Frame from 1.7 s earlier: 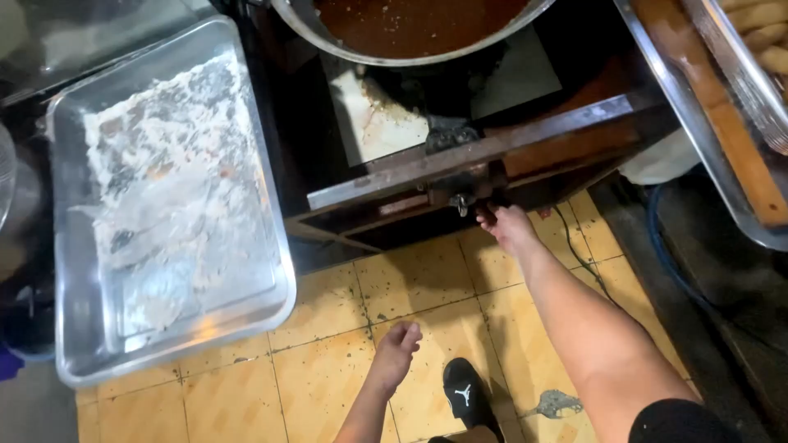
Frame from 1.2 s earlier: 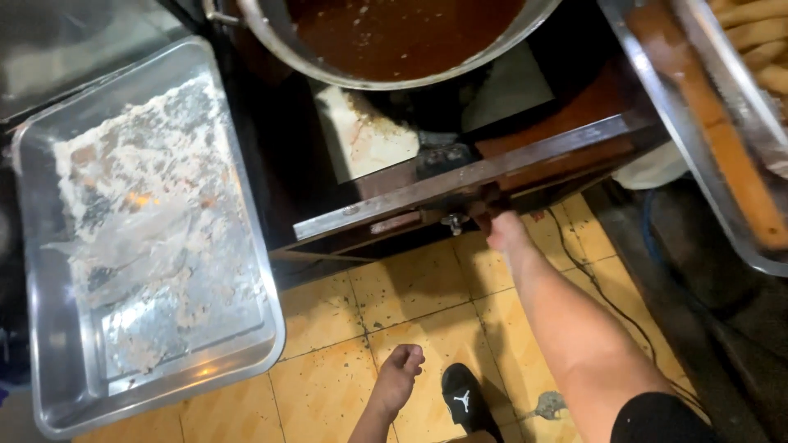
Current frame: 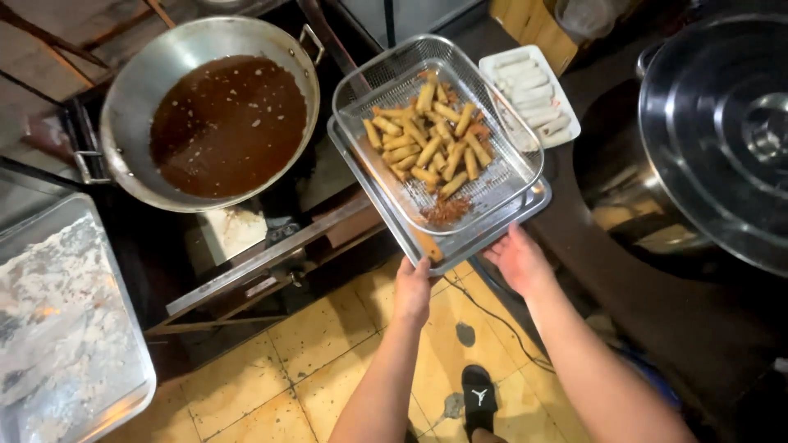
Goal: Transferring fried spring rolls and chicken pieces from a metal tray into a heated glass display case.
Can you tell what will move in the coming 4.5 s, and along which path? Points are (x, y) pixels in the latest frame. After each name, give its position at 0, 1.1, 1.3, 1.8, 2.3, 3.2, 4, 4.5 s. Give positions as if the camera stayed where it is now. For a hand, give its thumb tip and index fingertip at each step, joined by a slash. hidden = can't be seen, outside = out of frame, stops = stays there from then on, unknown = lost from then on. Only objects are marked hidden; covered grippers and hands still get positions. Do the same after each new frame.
wire mesh basket: (436, 133) (468, 157) (450, 155) (340, 194) (294, 213) (113, 430) outside outside
metal tray: (440, 172) (469, 193) (454, 192) (356, 221) (315, 236) outside outside outside
flat wooden stick: (400, 207) (412, 241) (402, 241) (339, 289) (310, 305) outside outside outside
left hand: (426, 257)/(430, 248) (445, 303)/(446, 289) (407, 286)/(421, 279) (330, 296)/(358, 283) (306, 312)/(324, 293) outside outside outside
right hand: (514, 222)/(492, 217) (529, 259)/(520, 255) (516, 254)/(507, 245) (445, 247)/(434, 248) (402, 248)/(394, 254) (296, 355)/(298, 361) outside outside

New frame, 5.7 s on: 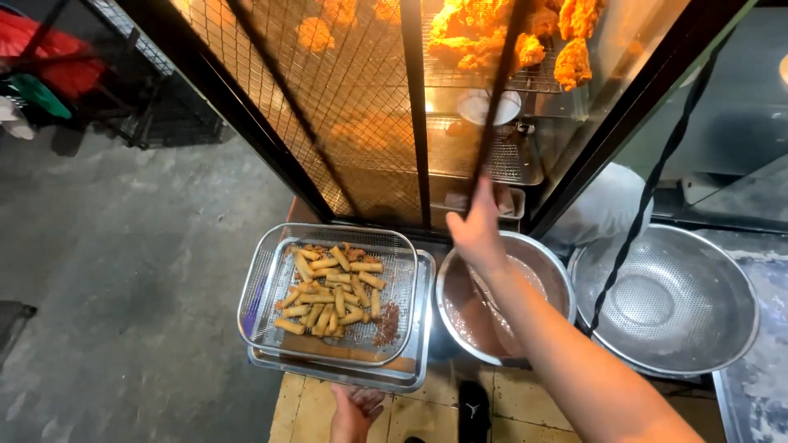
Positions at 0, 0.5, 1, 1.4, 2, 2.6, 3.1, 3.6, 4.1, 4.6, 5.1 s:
black tongs: hidden hidden (515, 189) (506, 260) (409, 335) (403, 324) (407, 316) (397, 306) (295, 40) (348, 11) (368, 13)
sliding mesh door: (400, 111) (327, 107) (327, 107) (327, 107) (327, 107) (403, 95) (399, 83) stops
sliding mesh door: (332, 111) (332, 111) (332, 111) (332, 111) (319, 80) (443, 100) (428, 84) (458, 100) stops
fried chicken piece: (392, 10) (392, 10) (392, 10) (392, 10) (392, 10) (392, 10) (392, 10) (392, 10) (392, 10) outside outside
left hand: (331, 384)/(364, 379) (338, 379)/(360, 381) (345, 368)/(360, 380) (340, 347)/(344, 351) (334, 165)/(291, 150) (363, 158)/(363, 160) (364, 157)/(353, 140) (272, 157)/(275, 135) outside outside outside
right hand: (457, 211)/(487, 167) (527, 112)/(511, 120) (553, 197)/(523, 220) (525, 295)/(502, 308) (421, 376)/(437, 348) (413, 363)/(433, 334) (414, 361)/(433, 333) (379, 350)/(408, 333) (294, 92)/(313, 61) (356, 44)/(364, 40) (363, 37)/(368, 56)

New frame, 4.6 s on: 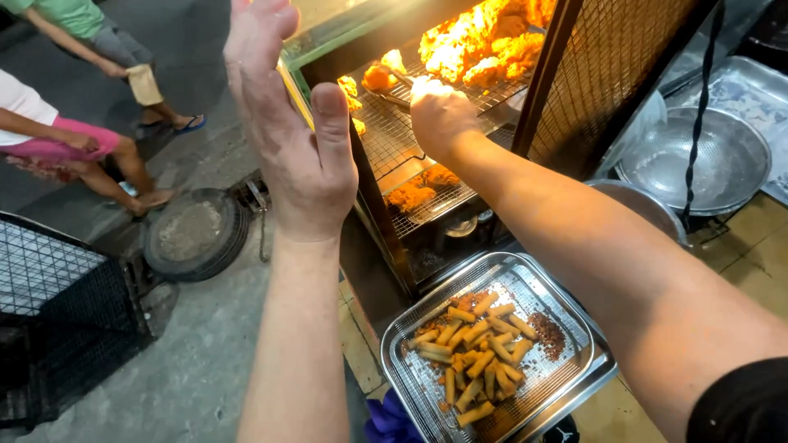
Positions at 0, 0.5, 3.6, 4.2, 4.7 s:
black tongs: (400, 90) (438, 78) (557, 285) (560, 253) (404, 125)
fried chicken piece: (383, 73) (405, 61) hidden hidden hidden
small fried chicken piece: (468, 303) (468, 303) (502, 277) (477, 203) (378, 115)
left hand: (335, 89)/(289, 27) (319, 89)/(278, 23) (218, 115)/(213, 89) (263, 110)/(232, 51) (275, 114)/(241, 36)
right hand: (428, 112)/(429, 105) (443, 100)/(452, 114) (597, 307)/(583, 272) (607, 305)/(607, 260) (437, 134)/(432, 121)

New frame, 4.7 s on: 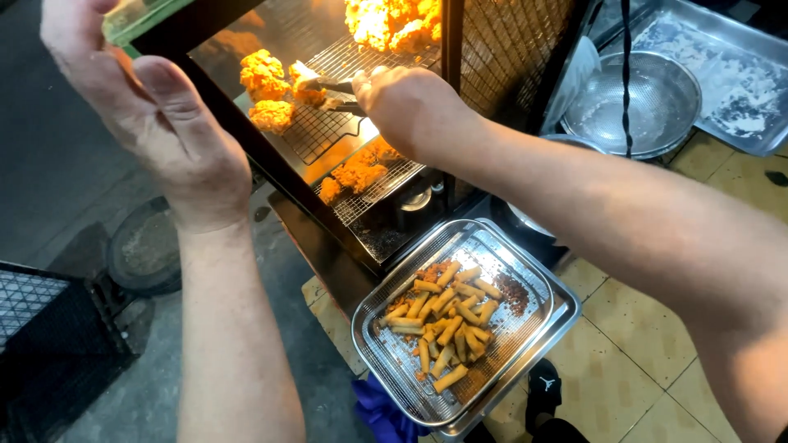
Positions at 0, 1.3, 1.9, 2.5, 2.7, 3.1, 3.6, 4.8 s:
black tongs: (342, 95) (526, 299) (518, 284) (511, 278) (506, 288) (516, 293) (398, 130) (544, 269)
bunch of fried spring rolls: hidden hidden hidden hidden (483, 291) (478, 291) (354, 82) hidden
left hand: (168, 81)/(119, 2) (293, 227)/(229, 159) (419, 354)/(403, 334) (413, 353)/(403, 337) (404, 337)/(398, 321) (376, 324)/(375, 310) (357, 323)/(360, 309) (395, 321)/(395, 309)
right hand: (376, 100)/(371, 88) (566, 319)/(550, 285) (547, 293)/(532, 275) (546, 281)/(529, 257) (543, 297)/(528, 273) (560, 314)/(553, 285) (429, 181)/(440, 144) (555, 287)/(555, 258)

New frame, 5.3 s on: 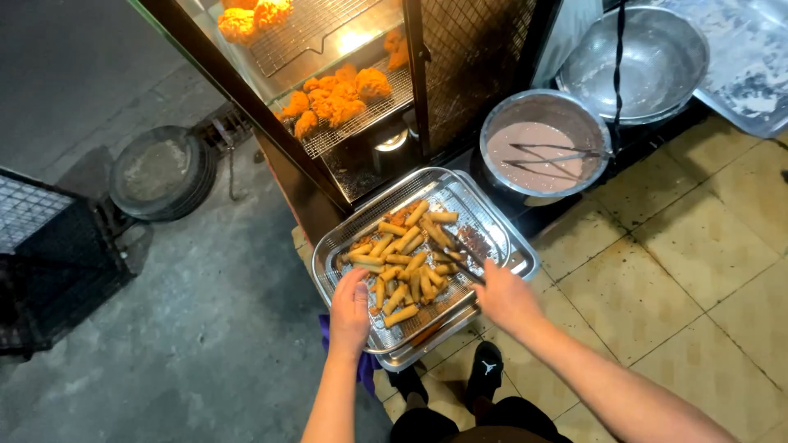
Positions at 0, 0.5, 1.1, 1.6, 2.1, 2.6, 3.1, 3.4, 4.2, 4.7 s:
black tongs: (458, 256) (478, 259) (293, 23) outside outside (464, 217) (488, 257) (495, 251) (483, 228) outside
bunch of fried spring rolls: (437, 231) (447, 229) outside outside outside outside stops
bunch of fried spring rolls: hidden hidden (444, 273) (444, 273) (444, 273) (444, 273) (452, 261) (448, 253) (413, 196) outside
left hand: (362, 282)/(365, 273) (342, 267)/(349, 258) (321, 255)/(330, 246) (293, 266)/(306, 258) (302, 263)/(313, 252) (323, 263)/(333, 253) (355, 284)/(362, 275) (344, 279)/(351, 270) (331, 249)/(340, 241) (316, 257)/(326, 248)
right hand: (473, 288)/(488, 272) (501, 286)/(507, 270) (320, 71)/(345, 51) (308, 18)/(339, 6) (319, 28)/(338, 32) (465, 239)/(471, 199) (528, 271)/(515, 243) (531, 271)/(526, 243) (509, 258)/(519, 228) (301, 11)/outside

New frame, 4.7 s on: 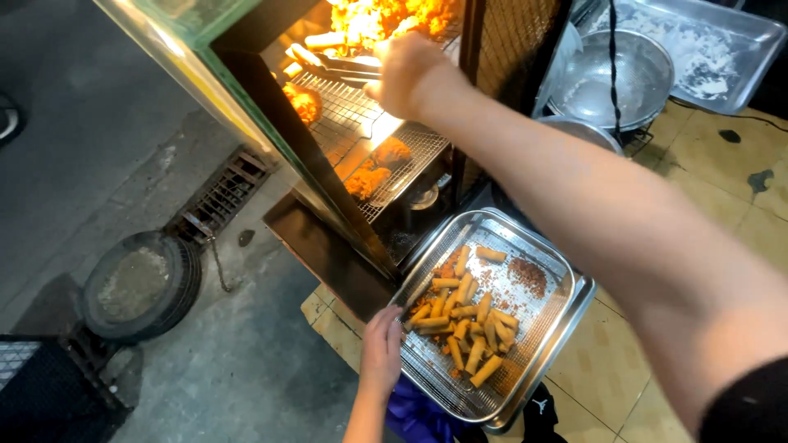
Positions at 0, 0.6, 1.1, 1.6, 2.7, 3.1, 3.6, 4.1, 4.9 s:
black tongs: (345, 70) (438, 124) (550, 296) (565, 266) (541, 257) (562, 248) (450, 94) (349, 64) (561, 271)
bunch of fried spring rolls: (304, 58) (330, 71) hidden hidden hidden hidden hidden hidden hidden
bunch of fried spring rolls: (502, 327) (502, 327) (513, 315) (535, 270) hidden hidden (341, 78) hidden hidden
bunch of fried spring rolls: hidden hidden hidden hidden (504, 276) (511, 261) (388, 83) (327, 53) hidden
left hand: (395, 323)/(398, 311) (402, 317)/(405, 307) (438, 334)/(435, 323) (459, 357)/(452, 345) (466, 357)/(456, 345) (456, 345)/(449, 335) (430, 320)/(429, 309) (393, 345)/(394, 332) (442, 324)/(435, 314)
right hand: (364, 87)/(389, 69) (473, 160)/(478, 118) (591, 305)/(574, 284) (596, 283)/(588, 263) (586, 249)/(554, 232) (601, 258)/(579, 230) (494, 123)/(494, 100) (348, 84)/(377, 64) (603, 275)/(579, 248)

